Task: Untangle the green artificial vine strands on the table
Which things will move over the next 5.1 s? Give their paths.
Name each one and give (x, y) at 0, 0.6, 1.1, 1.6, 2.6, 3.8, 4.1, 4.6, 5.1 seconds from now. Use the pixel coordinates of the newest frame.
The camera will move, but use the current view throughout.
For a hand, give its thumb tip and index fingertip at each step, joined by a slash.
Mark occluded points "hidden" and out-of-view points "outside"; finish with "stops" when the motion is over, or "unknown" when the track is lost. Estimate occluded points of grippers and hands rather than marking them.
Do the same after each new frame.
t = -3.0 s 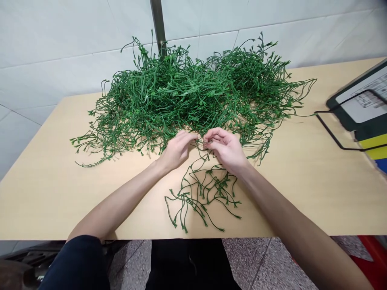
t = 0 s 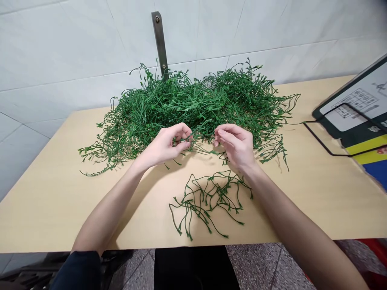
green artificial vine strand: (193, 144) (194, 148) (193, 145) (200, 149) (202, 158) (199, 147) (199, 148) (200, 148) (198, 160)
left hand: (189, 143)/(189, 141) (187, 144)/(187, 143) (192, 141)/(190, 135) (196, 151)/(198, 150) (195, 155)/(199, 159) (190, 147)/(196, 148) (193, 150)/(198, 149) (194, 150)/(199, 150) (193, 155)/(198, 160)
right hand: (217, 131)/(217, 131) (203, 146)/(205, 139) (217, 128)/(213, 128) (198, 153)/(198, 151) (201, 159)/(197, 165) (207, 151)/(198, 148) (197, 153)/(193, 149) (198, 152)/(197, 154) (202, 160)/(197, 164)

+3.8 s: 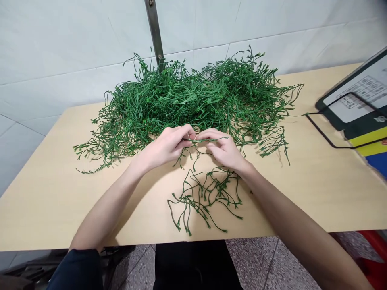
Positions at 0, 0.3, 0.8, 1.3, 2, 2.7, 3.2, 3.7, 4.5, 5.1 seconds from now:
green artificial vine strand: (197, 142) (197, 143) (198, 142) (196, 155) (196, 142) (205, 151) (206, 150) (201, 139) (197, 137) (197, 139)
left hand: (187, 142)/(194, 142) (190, 145)/(195, 144) (192, 144)/(197, 145) (190, 150)/(196, 156) (193, 143)/(199, 139) (195, 147)/(200, 151) (195, 145)/(200, 151) (197, 144)/(201, 142) (194, 141)/(195, 142) (193, 144)/(198, 143)
right hand: (206, 145)/(196, 143) (194, 147)/(191, 144) (196, 147)/(195, 149) (200, 155)/(195, 159) (194, 148)/(193, 146) (199, 151)/(199, 152) (197, 152)/(197, 152) (195, 149)/(192, 149) (195, 147)/(194, 144) (195, 151)/(197, 148)

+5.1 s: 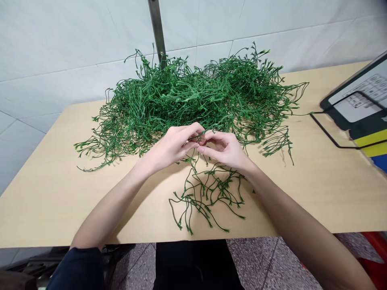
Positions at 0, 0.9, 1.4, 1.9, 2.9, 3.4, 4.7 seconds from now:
green artificial vine strand: (200, 138) (202, 140) (203, 142) (195, 134) (197, 136) (193, 131) (118, 92)
left hand: (196, 142)/(201, 141) (200, 143)/(200, 147) (198, 145)/(201, 148) (196, 136)/(193, 142) (196, 136)/(194, 140) (200, 129)/(196, 133) (167, 102)/(118, 60)
right hand: (197, 149)/(199, 147) (200, 148)/(200, 151) (202, 150)/(197, 153) (207, 141)/(198, 139) (210, 142)/(202, 149) (197, 143)/(194, 140) (221, 121)/(224, 115)

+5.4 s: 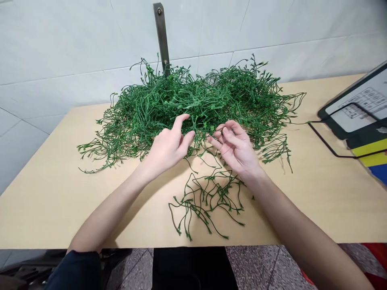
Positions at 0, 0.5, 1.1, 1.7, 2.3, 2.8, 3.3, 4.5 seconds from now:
left hand: (194, 134)/(194, 119) (191, 142)/(196, 129) (181, 137)/(193, 133) (195, 143)/(198, 140) (192, 136)/(194, 137) (196, 145)/(196, 146) stops
right hand: (222, 129)/(226, 125) (223, 129)/(229, 126) (212, 137)/(212, 135) (201, 143)/(208, 135) (217, 131)/(218, 129) (205, 142)/(202, 141) (205, 152)/(205, 156) (200, 156)/(198, 151)

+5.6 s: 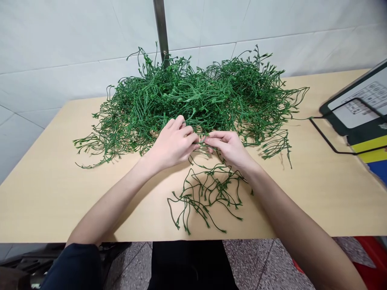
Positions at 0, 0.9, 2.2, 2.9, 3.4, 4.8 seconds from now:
green artificial vine strand: (203, 147) (199, 146) (200, 148) (203, 148) (202, 147) (199, 137)
left hand: (198, 145)/(193, 142) (191, 140)/(192, 140) (196, 144)/(195, 144) (201, 148)/(197, 148) (195, 148)/(194, 148) (193, 137)/(197, 128)
right hand: (201, 141)/(204, 146) (198, 143)/(196, 144) (201, 147)/(202, 151) (205, 148)/(206, 153) (204, 149)/(207, 154) (204, 135)/(208, 132)

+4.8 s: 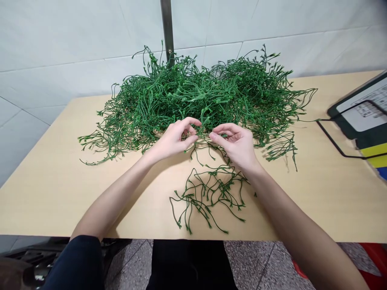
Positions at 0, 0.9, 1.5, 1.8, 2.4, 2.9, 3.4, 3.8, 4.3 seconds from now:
green artificial vine strand: (203, 137) (203, 135) (204, 140) (204, 142) (207, 146) (206, 145) (206, 149) stops
left hand: (197, 137)/(201, 127) (196, 135)/(196, 132) (195, 139)/(198, 141) (195, 138)/(196, 145) (199, 141)/(199, 143) (192, 141)/(201, 142) (199, 142)/(204, 141) (201, 144)/(204, 141) (204, 144)/(201, 145)
right hand: (208, 135)/(212, 132) (205, 139)/(209, 135) (204, 142)/(204, 140) (202, 146)/(204, 144) (202, 145)/(205, 150) (201, 148)/(201, 145) (204, 145)/(203, 148) (202, 149)/(199, 147) (201, 152)/(201, 150)

